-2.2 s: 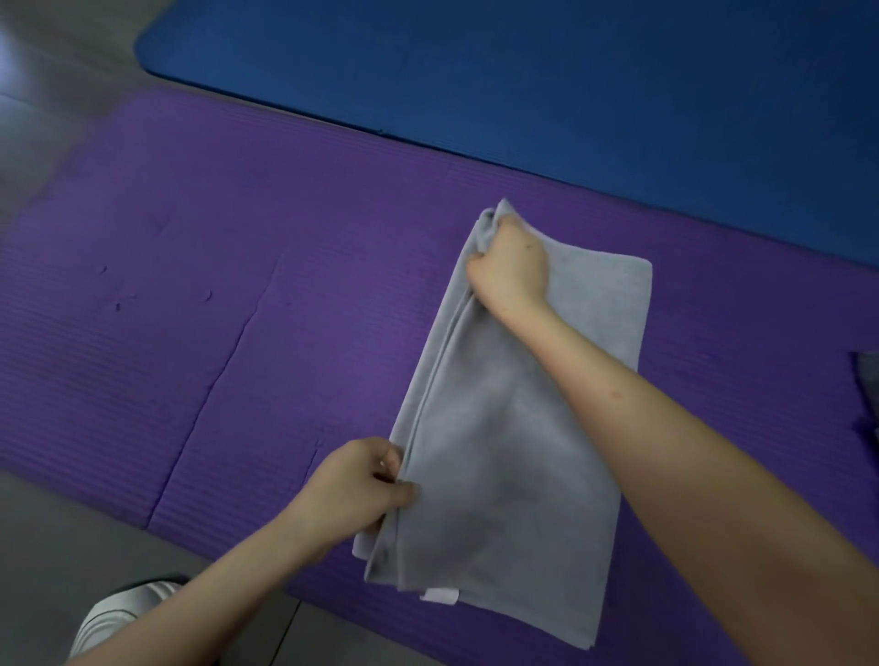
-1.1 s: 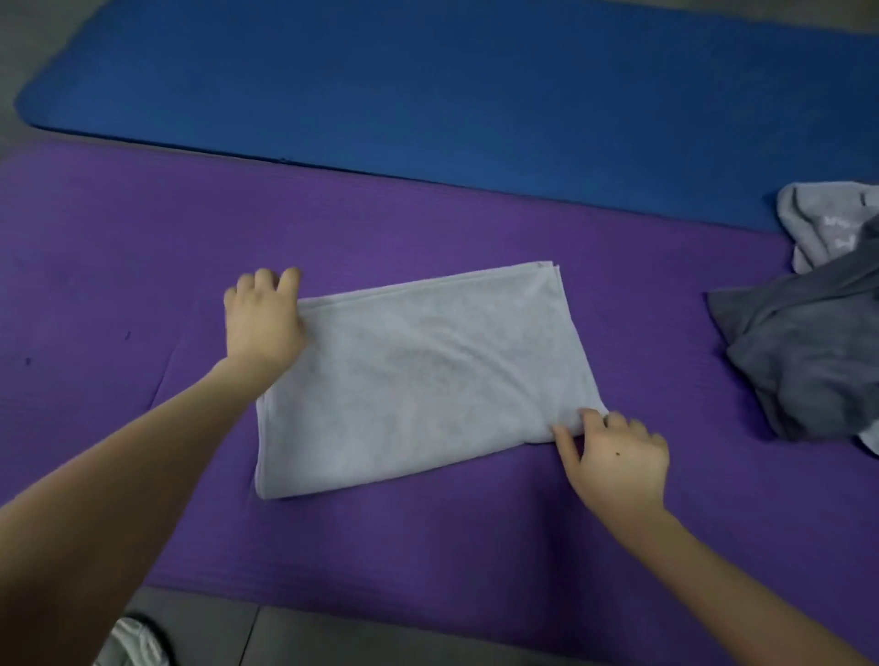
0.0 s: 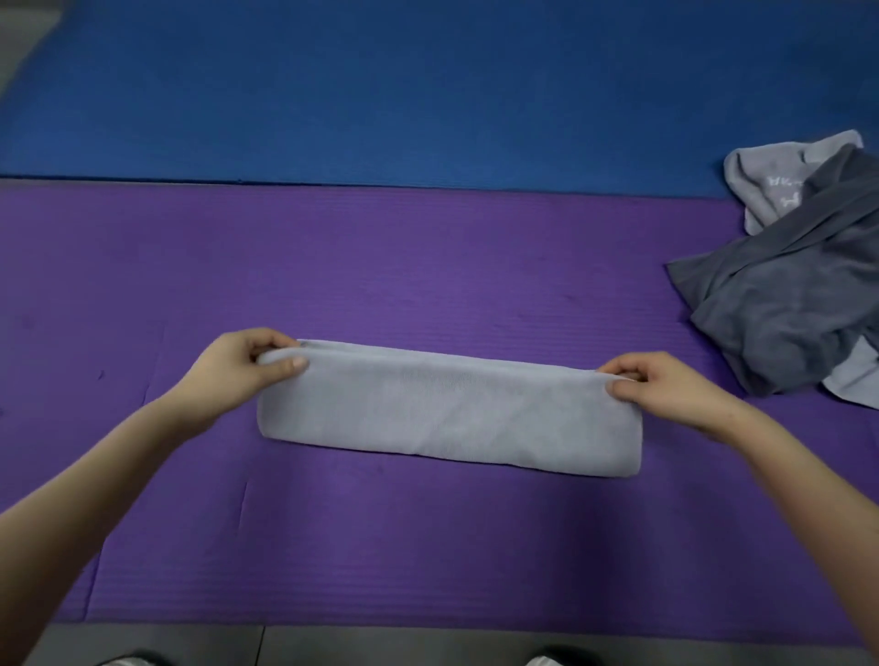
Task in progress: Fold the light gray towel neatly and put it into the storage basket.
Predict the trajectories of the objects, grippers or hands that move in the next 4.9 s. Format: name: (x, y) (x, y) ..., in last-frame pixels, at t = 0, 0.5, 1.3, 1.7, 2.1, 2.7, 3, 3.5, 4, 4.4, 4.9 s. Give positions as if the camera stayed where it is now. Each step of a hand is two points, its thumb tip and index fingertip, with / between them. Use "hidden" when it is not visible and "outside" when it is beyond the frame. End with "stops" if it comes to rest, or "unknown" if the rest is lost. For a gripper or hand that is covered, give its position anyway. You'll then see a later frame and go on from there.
light gray towel: (450, 409) (458, 396) (463, 377) (456, 383) (456, 378) (444, 338) (440, 329) (433, 321) (463, 391) (463, 362) (464, 354)
left hand: (314, 364)/(307, 362) (306, 341)/(277, 335) (393, 278)/(386, 241) (440, 525)/(476, 516) (464, 510)/(485, 476) (427, 371)/(422, 371) (405, 337)/(391, 338) (433, 441)/(439, 352) (447, 493)/(463, 402) (427, 338)/(404, 295) (444, 338)/(450, 302)
right hand: (609, 385)/(591, 383) (594, 371)/(612, 362) (539, 484)/(580, 511) (532, 478)/(555, 497) (519, 553)/(495, 453) (471, 373)/(479, 359) (451, 332)/(470, 331) (466, 421)/(443, 355) (514, 478)/(461, 412) (471, 323)/(463, 300) (483, 352)/(488, 309)

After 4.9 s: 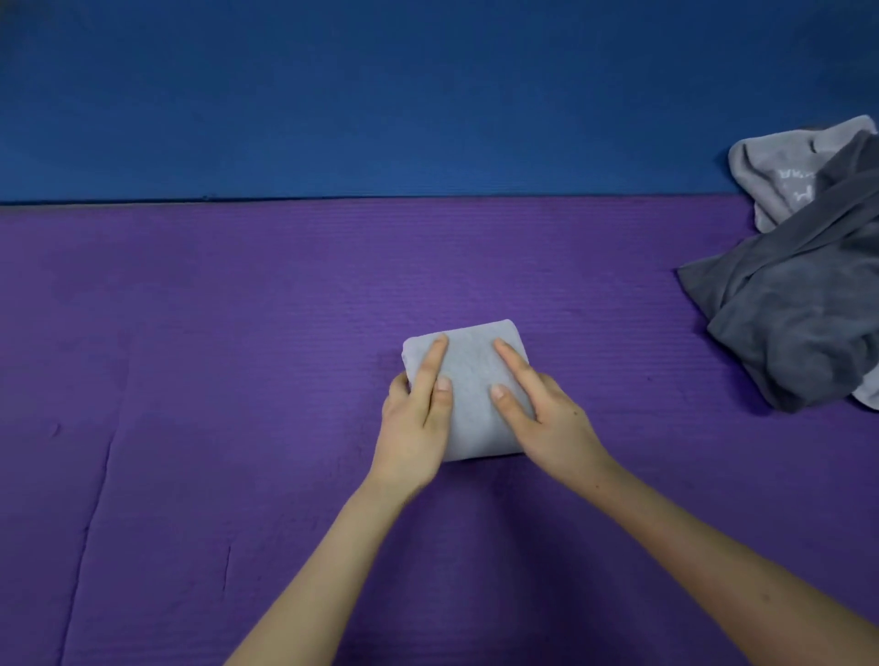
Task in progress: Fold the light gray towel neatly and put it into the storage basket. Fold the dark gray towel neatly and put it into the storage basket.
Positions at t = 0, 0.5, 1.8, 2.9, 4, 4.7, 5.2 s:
light gray towel: (468, 390) (449, 374) hidden hidden outside hidden hidden
left hand: (445, 373)/(448, 332) (435, 387)/(425, 331) unknown
right hand: (489, 386)/(491, 336) (477, 410)/(477, 341) unknown

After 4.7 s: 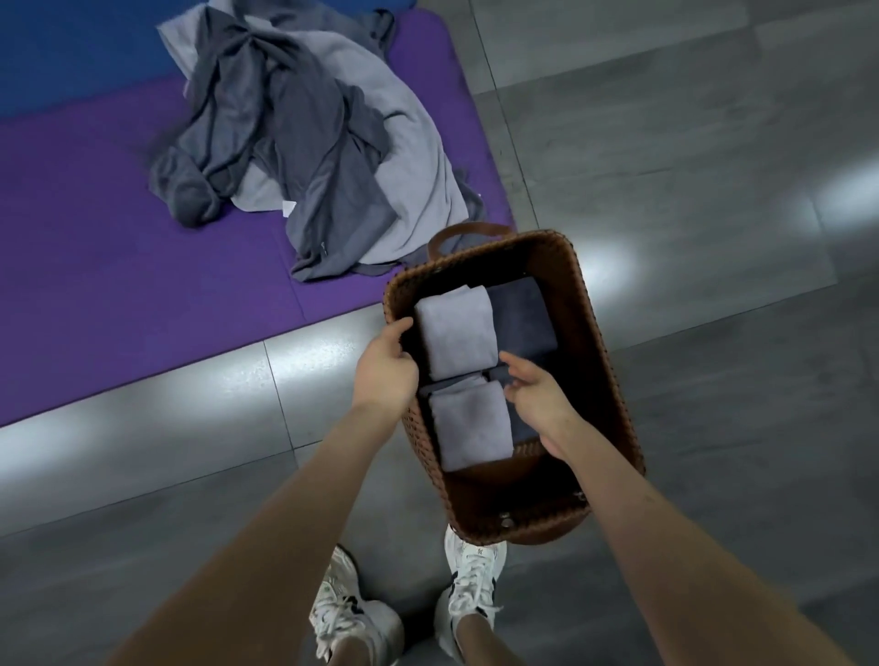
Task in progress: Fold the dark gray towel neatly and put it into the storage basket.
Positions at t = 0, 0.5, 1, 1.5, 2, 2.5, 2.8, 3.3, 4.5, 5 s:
dark gray towel: (288, 137) (288, 137) (288, 137) (301, 132) (237, 149) (111, 245) (98, 247) (113, 242) (67, 311) (69, 318)
left hand: (401, 354)/(407, 314) (101, 305)/(120, 275) outside (193, 202)/(177, 182) (17, 223)/(25, 218) outside outside outside outside outside
right hand: (508, 388)/(502, 352) (352, 321)/(330, 302) (140, 183)/(125, 173) (282, 238)/(299, 206) (202, 242)/(177, 209) (106, 332)/(85, 332) (48, 262)/(47, 259) (11, 281)/outside outside outside/(0, 302)

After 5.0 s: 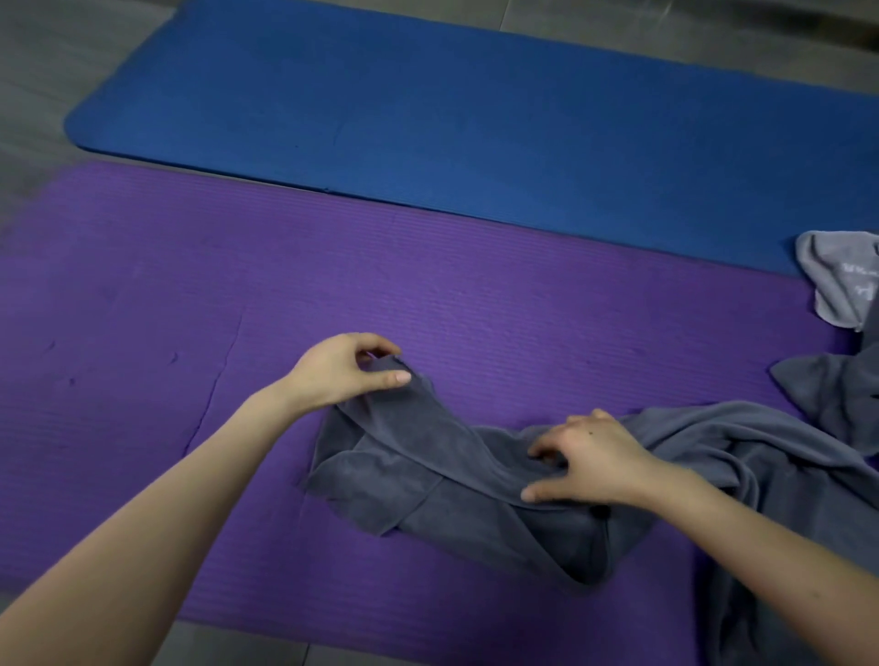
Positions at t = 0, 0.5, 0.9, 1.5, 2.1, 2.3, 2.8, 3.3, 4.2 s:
dark gray towel: (577, 508) (595, 439) (603, 362) (562, 70) (357, 308) (349, 369) (378, 369) (378, 350) (426, 369)
left hand: (411, 377)/(400, 360) (351, 223)/(348, 223) (303, 82)/(304, 79) outside outside (18, 450)/(49, 449) (392, 387)/(396, 378) (450, 330)/(441, 304) (426, 343)/(418, 314)
right hand: (526, 493)/(518, 442) (627, 347)/(634, 367) (668, 323)/(673, 324) outside (434, 407)/(437, 402) (411, 488)/(413, 480) (588, 407)/(592, 392) (565, 276)/(555, 244) (810, 512)/(824, 528)

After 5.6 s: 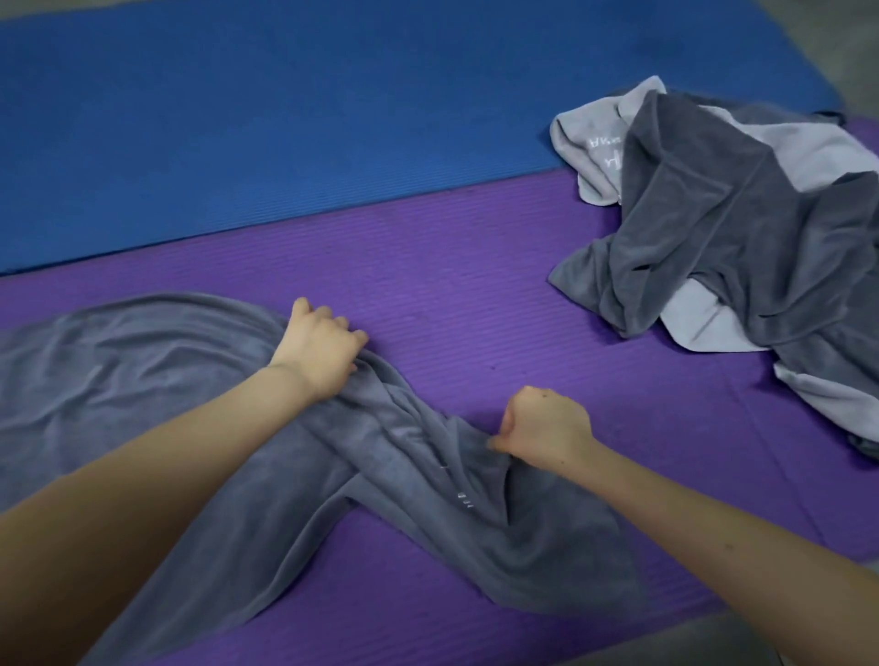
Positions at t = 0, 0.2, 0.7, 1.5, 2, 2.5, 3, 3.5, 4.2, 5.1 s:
dark gray towel: (261, 467) (262, 467) (301, 400) (285, 407) (279, 427) (287, 439) (287, 439) (283, 444) (304, 407) (326, 417)
left hand: (359, 356)/(355, 337) (346, 354)/(346, 338) (365, 256)/(354, 218) (376, 522)/(411, 480) (388, 588)/(447, 568) (250, 544)/(283, 516) outside outside outside outside
right hand: (487, 435)/(507, 422) (502, 426)/(509, 435) (574, 166)/(571, 150) (663, 501)/(652, 467) (572, 494)/(569, 448) (454, 486)/(444, 437) (301, 622)/(295, 587) (275, 648)/(294, 638) (70, 521)/(95, 488) (77, 502)/(94, 466)

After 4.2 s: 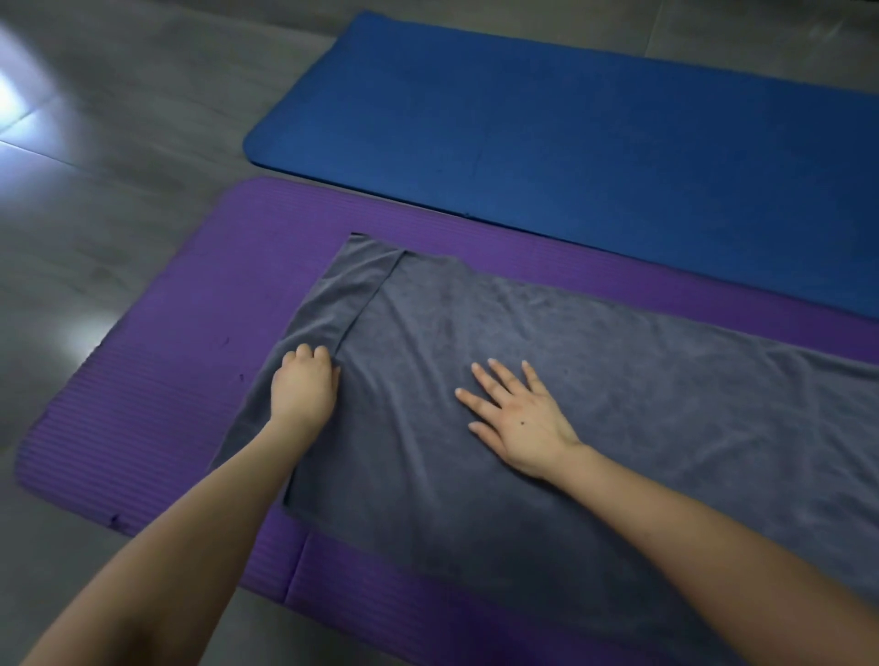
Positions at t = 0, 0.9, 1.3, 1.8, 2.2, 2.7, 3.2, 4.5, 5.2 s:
dark gray towel: (577, 426) (568, 441) (580, 441) (525, 428) (525, 428) (558, 461) (561, 466) (465, 411) (500, 430)
left hand: (333, 363)/(317, 366) (311, 439)/(296, 453) (325, 437)/(316, 448) (650, 433)/(621, 428) outside outside outside (421, 148)/(443, 175) (301, 408)/(298, 413)
right hand: (477, 425)/(475, 406) (479, 412)/(474, 388) (495, 410)/(492, 394) outside outside outside outside (425, 495)/(403, 460) (404, 323)/(403, 319)

